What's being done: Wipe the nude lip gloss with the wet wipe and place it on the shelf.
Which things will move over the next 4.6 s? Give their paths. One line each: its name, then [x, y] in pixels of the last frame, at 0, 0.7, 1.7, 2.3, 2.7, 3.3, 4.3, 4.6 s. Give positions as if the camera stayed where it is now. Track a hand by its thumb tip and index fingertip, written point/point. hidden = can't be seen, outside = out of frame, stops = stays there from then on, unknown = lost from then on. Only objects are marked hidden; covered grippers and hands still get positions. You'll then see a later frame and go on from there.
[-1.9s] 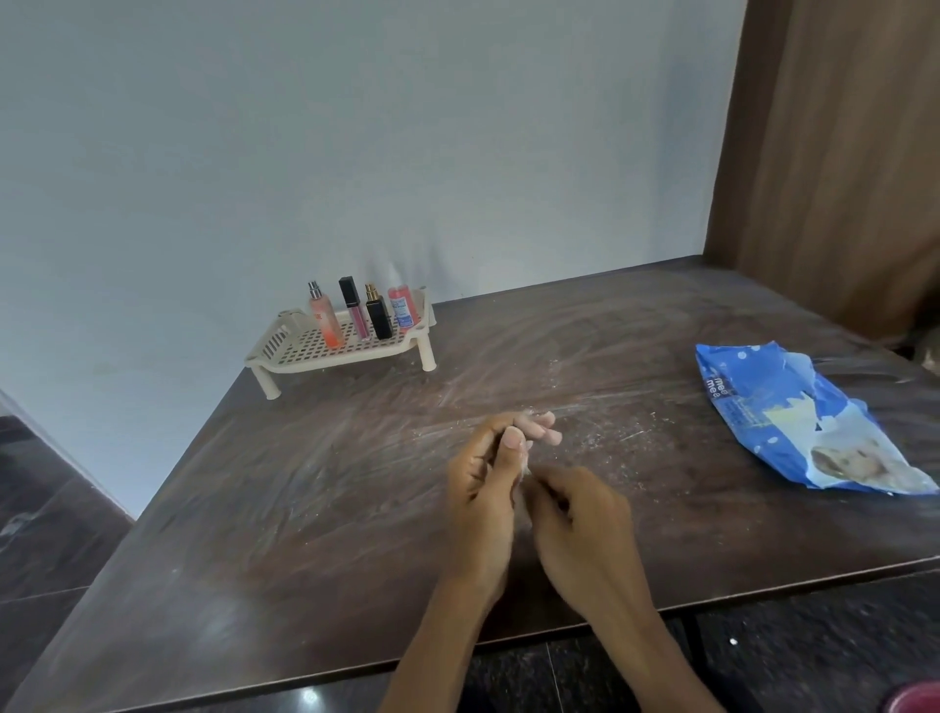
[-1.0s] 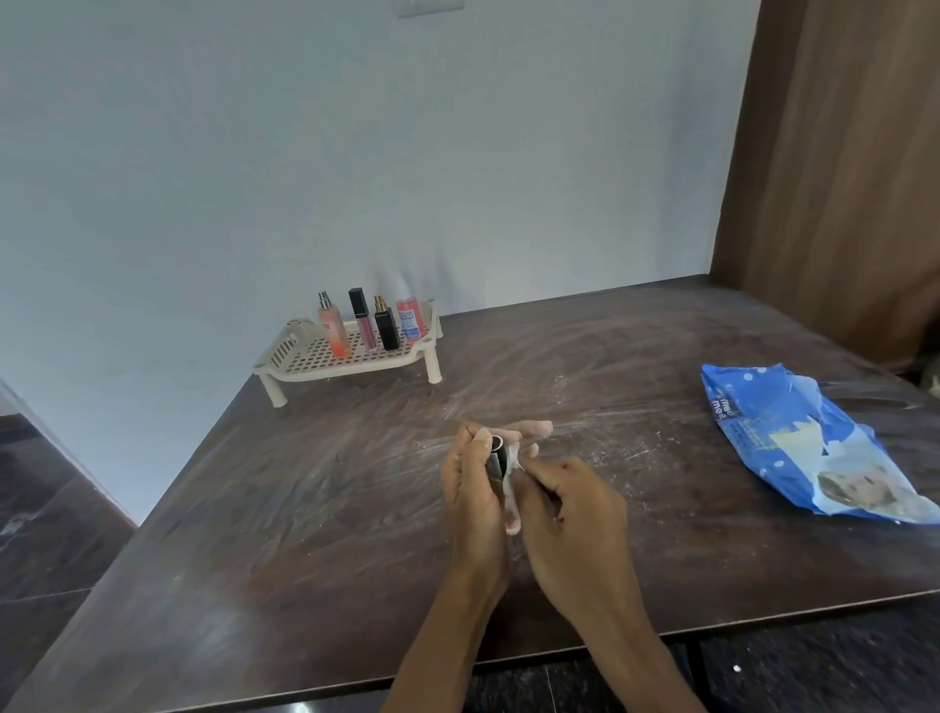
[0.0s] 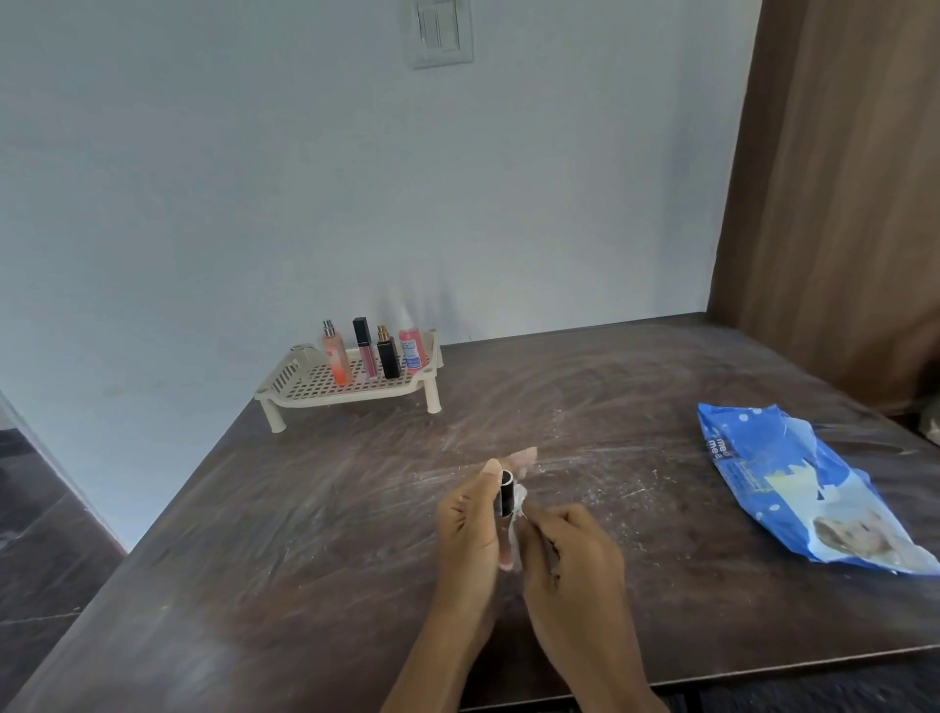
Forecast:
nude lip gloss with black cap: [507, 515] [501, 517] [506, 519] [444, 520] [357, 421] hidden hidden [304, 355]
white wet wipe: [517, 522] [512, 533] [515, 549] [507, 545] [532, 528] hidden hidden hidden
left hand: [493, 461]/[539, 461] [480, 462]/[533, 466] [488, 463]/[516, 488] [398, 475]/[412, 498] [337, 380]/[342, 372] unknown
right hand: [522, 526]/[505, 535] [515, 535]/[502, 527] [525, 536]/[514, 566] [518, 534]/[498, 564] [540, 520]/[525, 533] unknown

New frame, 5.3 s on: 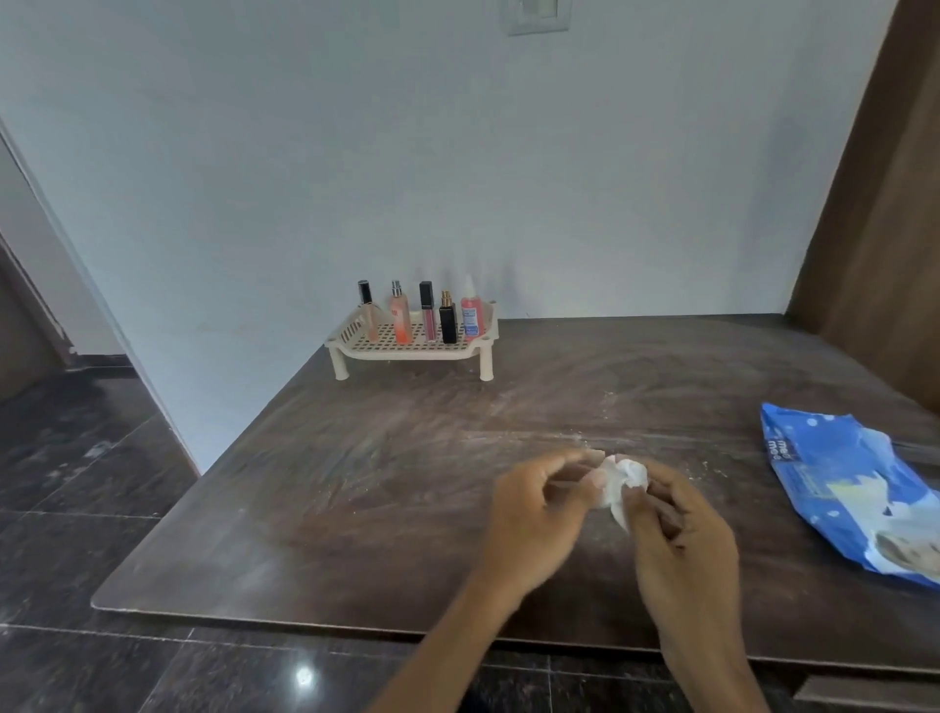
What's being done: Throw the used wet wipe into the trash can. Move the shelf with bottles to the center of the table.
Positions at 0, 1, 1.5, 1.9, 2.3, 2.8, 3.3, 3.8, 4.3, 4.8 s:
nude lip gloss with black cap: [369, 310] [369, 310] [369, 310] [369, 310] [369, 310] [369, 310] [369, 310] [369, 310] [370, 311] [389, 312]
white wet wipe: [620, 484] outside outside outside hidden hidden hidden hidden hidden hidden
cream plastic shelf with bottles: [414, 337] [414, 337] [414, 337] [414, 337] [414, 337] [414, 337] [414, 337] [414, 337] [420, 333] [440, 337]
left hand: [604, 473]/[610, 455] outside outside outside outside [689, 562]/[653, 482] [450, 398]/[434, 353] [319, 304]/[322, 311] [335, 320]/[353, 319] [352, 319]/[369, 315]
right hand: [629, 488]/[616, 464] outside outside outside outside [729, 606]/[737, 527] [498, 382]/[507, 356] [500, 316]/[492, 321] [494, 313]/[485, 312] [517, 318]/[515, 318]

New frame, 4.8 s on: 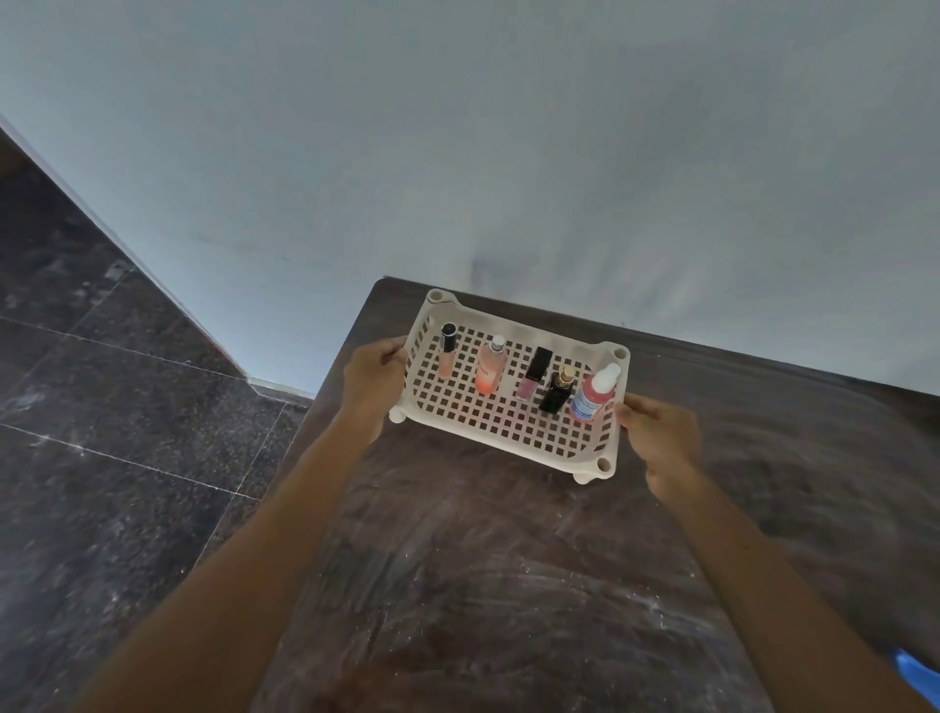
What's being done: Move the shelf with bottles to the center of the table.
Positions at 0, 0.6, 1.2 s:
nude lip gloss with black cap: [446, 351] [534, 461] [565, 520]
cream plastic shelf with bottles: [510, 394] [608, 505] [640, 566]
left hand: [396, 354]/[419, 344] [477, 464]/[496, 442] [508, 523]/[527, 503]
right hand: [620, 402]/[615, 392] [751, 528]/[744, 507] [788, 608]/[780, 579]

